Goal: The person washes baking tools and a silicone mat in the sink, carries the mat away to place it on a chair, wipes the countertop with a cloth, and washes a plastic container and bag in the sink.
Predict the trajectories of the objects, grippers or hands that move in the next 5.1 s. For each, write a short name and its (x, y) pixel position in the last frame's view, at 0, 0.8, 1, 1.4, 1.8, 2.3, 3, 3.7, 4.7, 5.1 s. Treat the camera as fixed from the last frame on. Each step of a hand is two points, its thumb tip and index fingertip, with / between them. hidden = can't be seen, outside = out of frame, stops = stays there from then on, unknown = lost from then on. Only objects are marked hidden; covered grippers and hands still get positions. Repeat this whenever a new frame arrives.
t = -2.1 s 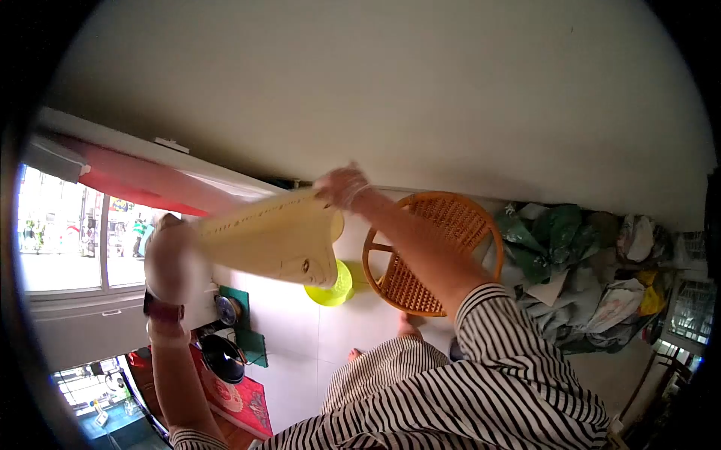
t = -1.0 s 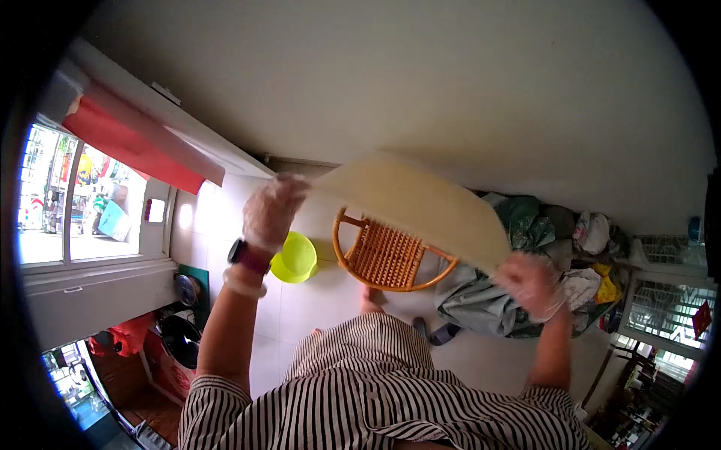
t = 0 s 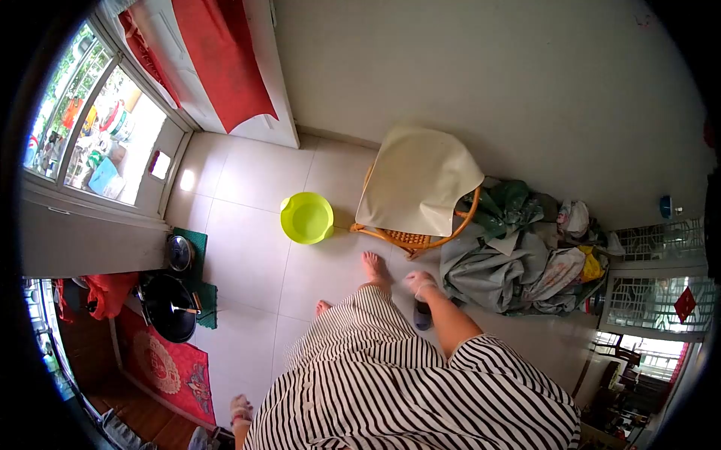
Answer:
gray cleaning cloth: hidden hidden hidden hidden (127, 438) (127, 438) (127, 438) (127, 438) (112, 428) (107, 427)
left hand: (243, 395)/(243, 394) (302, 332)/(297, 331) (310, 335)/(307, 334) (319, 356)/(317, 354) (327, 410)/(330, 408) (251, 433)/(254, 429) outside outside (103, 428)/(106, 430) unknown
right hand: (405, 281)/(407, 278) (436, 160)/(435, 162) (421, 142)/(420, 143) (341, 206)/(354, 211) (360, 226)/(364, 227) (215, 277)/(218, 276) (128, 399)/(125, 394) (84, 344)/(85, 343) (81, 380)/(83, 378) (75, 368)/(77, 365)

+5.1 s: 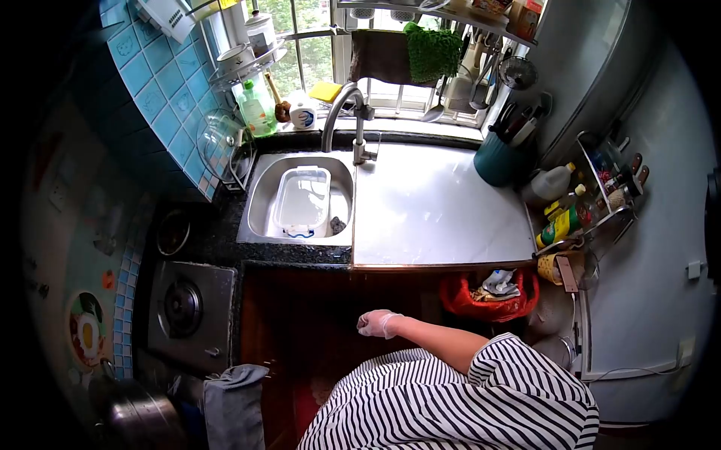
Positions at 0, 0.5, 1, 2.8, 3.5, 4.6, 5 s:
gray cleaning cloth: (234, 408) (301, 360) (486, 268) (502, 230) (424, 242) (459, 179) (399, 163)
left hand: (227, 413)/(226, 412) (281, 386)/(271, 352) (443, 275)/(441, 260) (399, 251)/(398, 247) (387, 255)/(389, 233) (382, 230)/(374, 206) (381, 226)/(370, 201)
right hand: (361, 333)/(361, 328) (330, 309)/(313, 325) (488, 264)/(496, 230) (505, 220)/(503, 214) (407, 236)/(413, 234) (447, 173)/(461, 164) (395, 159)/(394, 148)

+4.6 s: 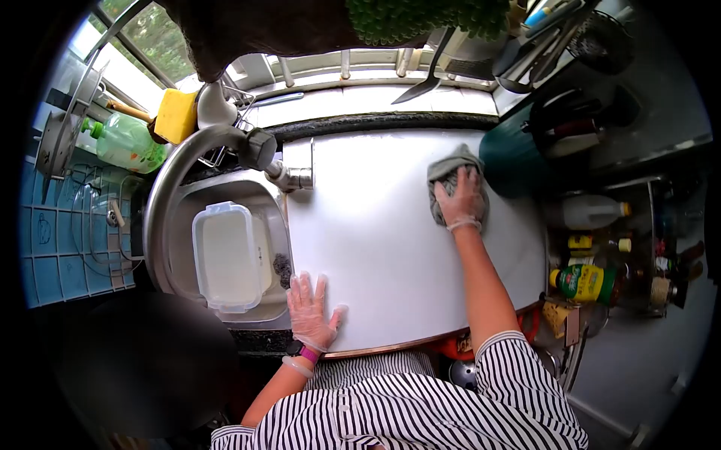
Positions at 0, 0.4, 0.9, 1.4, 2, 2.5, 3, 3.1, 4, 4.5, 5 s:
gray cleaning cloth: (455, 183) (358, 169) (318, 250) (359, 238) (343, 235) stops
steel wool scrubber: (282, 268) (282, 268) (282, 268) (282, 268) (282, 268) (282, 268) (271, 282) (269, 286) (222, 304) (225, 294) (196, 307)
curved steel faucet spout: (178, 163) (178, 163) (178, 163) (178, 163) (162, 231) (141, 187) stops
left hand: (339, 312)/(321, 279) (337, 307)/(313, 276) (317, 299)/(294, 281) (209, 297)/(197, 285) (207, 291)/(198, 275) (203, 270)/(199, 259) (201, 283)/(205, 285) (200, 283)/(203, 286) (199, 282)/(203, 284) (192, 279)/(203, 285) (171, 280)/(205, 275)
right hand: (438, 186)/(461, 169) (346, 179)/(344, 155) (309, 271)/(302, 253) (369, 241)/(362, 216) (138, 318)/(156, 245) (178, 249)/(184, 236) (278, 283)/(275, 272) (265, 294)/(261, 272) (220, 309)/(215, 299) (216, 295)/(218, 282) (199, 310)/(190, 304)

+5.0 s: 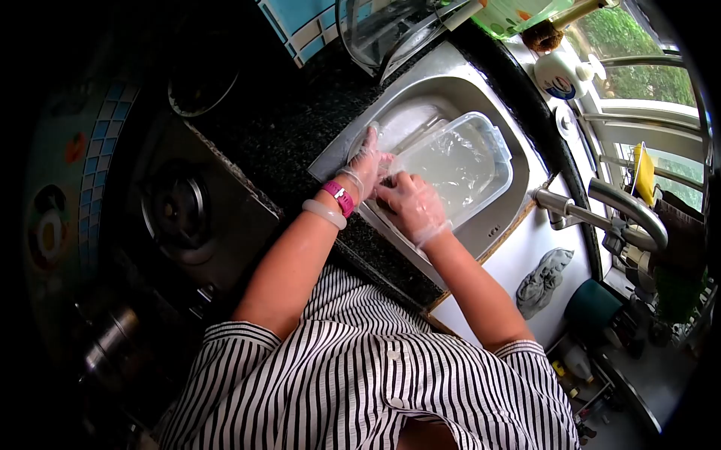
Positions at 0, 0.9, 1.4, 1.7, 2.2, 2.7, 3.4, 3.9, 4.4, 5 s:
clear plastic container: (449, 171) (450, 170) (462, 172) (447, 173) (450, 174) (452, 172) (456, 192) (464, 197) (468, 192) (467, 185)
steel wool scrubber: (386, 191) (409, 200) (420, 150) (499, 129) (513, 168) (464, 217) (441, 198) (425, 185) (454, 155) (444, 231)
left hand: (371, 124)/(398, 156) (375, 130)/(394, 158) (405, 179)/(397, 153) (400, 175)/(394, 152) (398, 171)/(395, 151) (398, 170)/(394, 152) (405, 180)/(411, 157) (416, 181)/(418, 168) (418, 188)/(422, 167) (421, 183)/(421, 165)
right hand: (390, 199)/(385, 183) (413, 202)/(416, 189) (428, 151)/(428, 132) (496, 131)/(503, 117) (505, 173)/(515, 164) (469, 216)/(474, 208) (454, 209)/(453, 210) (428, 174)/(425, 173) (461, 154)/(463, 150) (459, 241)/(451, 236)

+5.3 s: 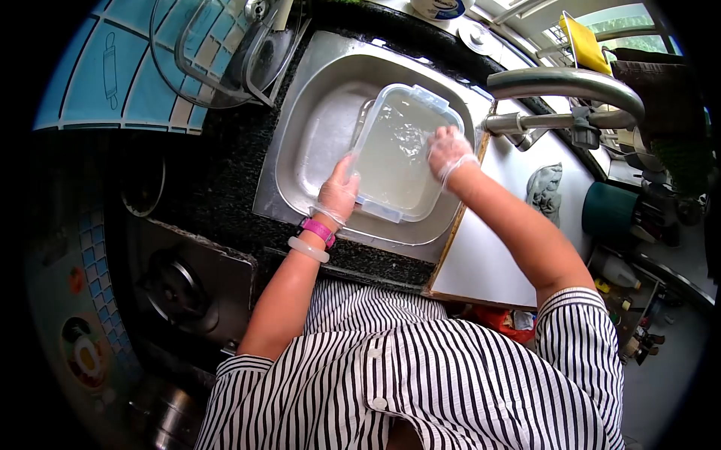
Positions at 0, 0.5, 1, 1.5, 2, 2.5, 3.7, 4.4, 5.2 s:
steel wool scrubber: (401, 204) (395, 201) (423, 137) (418, 122) (414, 107) (430, 117) (401, 101) (450, 129) (426, 172)
left hand: (356, 178)/(351, 158) (357, 177)/(352, 157) (355, 178)/(352, 156) (354, 182)/(353, 153) (354, 182)/(353, 152) (354, 182)/(352, 155) (355, 180)/(351, 154) (356, 172)/(352, 160) (374, 165)/(374, 162)
right hand: (437, 165)/(436, 159) (408, 216)/(406, 213) (439, 150)/(431, 142) (432, 127)/(427, 121) (422, 115)/(419, 109) (436, 117)/(432, 113) (406, 103)/(412, 99) (455, 136)/(467, 114) (434, 184)/(439, 169)

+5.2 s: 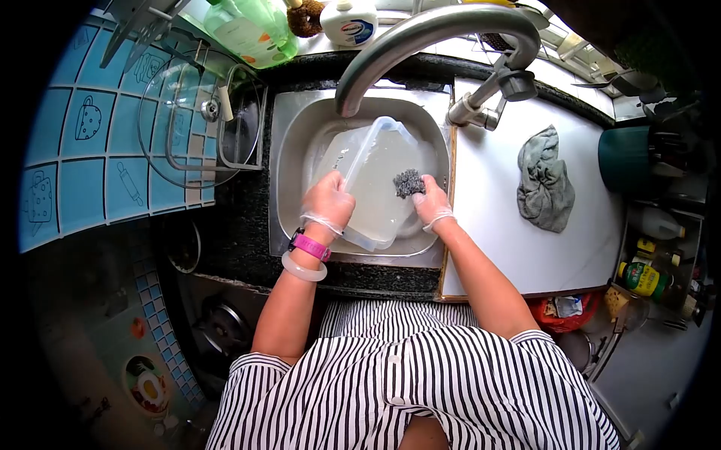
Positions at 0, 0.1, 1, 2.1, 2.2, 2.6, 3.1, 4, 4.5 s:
clear plastic container: (380, 183) (380, 185) (357, 168) (356, 187) stops
steel wool scrubber: (408, 183) (407, 188) (404, 187) (339, 164) (342, 161) (337, 156) (332, 183) hidden hidden
left hand: (339, 195)/(338, 193) (344, 193)/(344, 190) (356, 208)/(351, 208) (319, 224)/(318, 217) (320, 223)/(316, 217) (319, 223)/(314, 220) (323, 224)/(321, 216) stops
right hand: (418, 193)/(421, 177) (416, 197)/(419, 182) (409, 200)/(414, 175) (340, 173)/(339, 169) (347, 174)/(347, 171) (343, 173)/(342, 170) (335, 189)/(333, 181) (329, 212)/(332, 212) (345, 227)/(346, 225)

